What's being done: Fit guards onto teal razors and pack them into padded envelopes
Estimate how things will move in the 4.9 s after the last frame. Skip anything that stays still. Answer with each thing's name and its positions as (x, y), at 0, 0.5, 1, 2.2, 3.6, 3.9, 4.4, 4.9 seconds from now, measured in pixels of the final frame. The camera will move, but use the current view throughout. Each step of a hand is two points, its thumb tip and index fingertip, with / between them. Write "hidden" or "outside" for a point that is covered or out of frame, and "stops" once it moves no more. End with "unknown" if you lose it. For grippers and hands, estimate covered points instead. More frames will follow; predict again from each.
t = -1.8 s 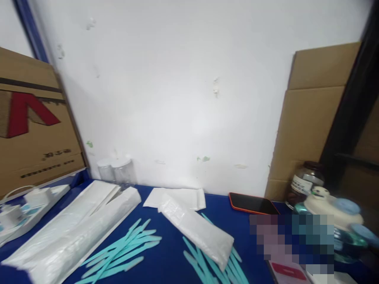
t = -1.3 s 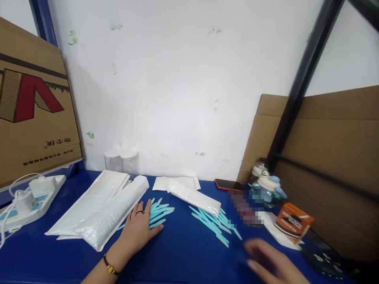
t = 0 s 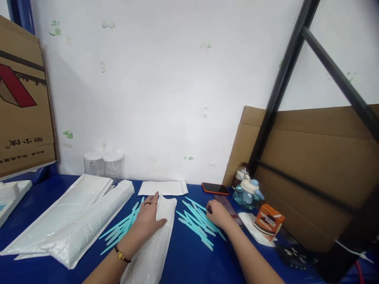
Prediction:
bunch of teal razors: (198, 222) (198, 222) (198, 222) (224, 200) (246, 198) (243, 198) (229, 199) (229, 196)
left hand: (165, 218)/(158, 193) (183, 204)/(188, 200) (187, 196)/(188, 198) (195, 208)/(196, 204) (216, 208)/(218, 209) (209, 220)/(215, 217) (216, 196)/(214, 197) (203, 219)/(205, 218)
right hand: (212, 211)/(209, 210) (215, 202)/(214, 203) unknown

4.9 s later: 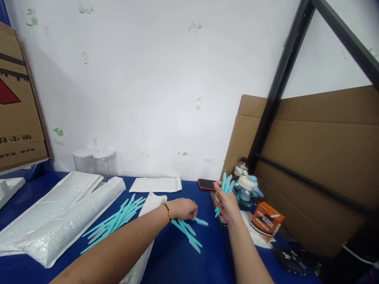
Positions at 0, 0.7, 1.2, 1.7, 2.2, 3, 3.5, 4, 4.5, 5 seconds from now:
bunch of teal razors: (224, 194) (220, 195) (215, 195) (214, 199) (207, 204) (191, 231) (168, 202) (161, 189) (162, 191) (165, 192)
left hand: (193, 219)/(195, 217) (185, 232)/(187, 227) (196, 208)/(196, 204) (194, 200)/(193, 200) (177, 232)/(179, 230) (180, 262)/(173, 217) (165, 225)/(170, 208) (157, 193)/(158, 201) (157, 195)/(159, 200) (159, 197)/(161, 201)
right hand: (218, 184)/(216, 185) (215, 185)/(214, 188) (210, 187)/(211, 193) (204, 189)/(206, 189) (197, 204)/(198, 205) (179, 223)/(178, 221) (153, 205)/(154, 204) (159, 188)/(157, 195) (161, 190)/(158, 194) (159, 189)/(159, 191)

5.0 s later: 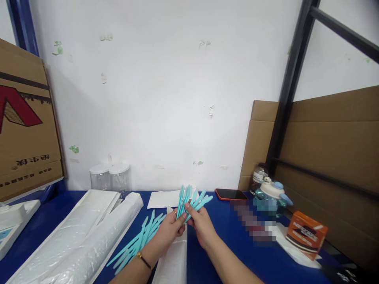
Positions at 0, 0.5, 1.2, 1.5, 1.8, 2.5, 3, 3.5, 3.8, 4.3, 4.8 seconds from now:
white padded envelope: (173, 254) (173, 255) (190, 232) (189, 218) (189, 217) (189, 218) (190, 237) (194, 275) (182, 277) (79, 224) (92, 231)
bunch of teal razors: (189, 205) (212, 200) (233, 178) (219, 164) (203, 173) hidden hidden hidden hidden hidden hidden
left hand: (188, 212)/(188, 216) (187, 233)/(176, 211) (193, 243)/(184, 195) (191, 231)/(178, 196) (193, 228)/(173, 196) (196, 237)/(192, 218) (195, 237)/(197, 221) (186, 261)/(211, 264) outside/(184, 245) (79, 215)/(77, 205) (89, 231)/(91, 210)
right hand: (187, 203)/(185, 205) (206, 191)/(204, 191) (228, 163)/(226, 171) (213, 150)/(209, 161) (192, 172)/(192, 181) (197, 177)/(192, 180) (205, 190)/(199, 183) (208, 206)/(203, 209) (189, 204)/(190, 209) (137, 231)/(135, 219) (122, 244)/(115, 230)

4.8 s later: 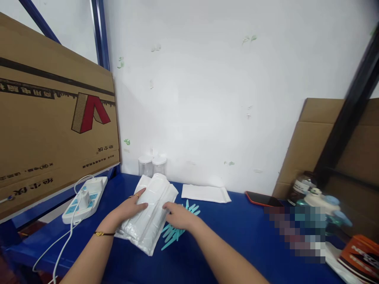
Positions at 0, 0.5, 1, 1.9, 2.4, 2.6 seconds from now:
bunch of teal razors: (176, 226) (183, 230) (194, 224) (212, 221) (215, 223) (216, 222)
teal razor: hidden hidden hidden (227, 216) (236, 200) (222, 206)
left hand: (146, 204)/(144, 189) (152, 198)/(141, 184) (200, 247)/(188, 219) (209, 225)/(215, 217) (216, 217)/(214, 198) (221, 213)/(221, 211)
right hand: (170, 219)/(163, 208) (191, 228)/(182, 222) (224, 217)/(207, 205) (242, 224)/(235, 221) (249, 210)/(246, 212) (235, 212)/(229, 211)

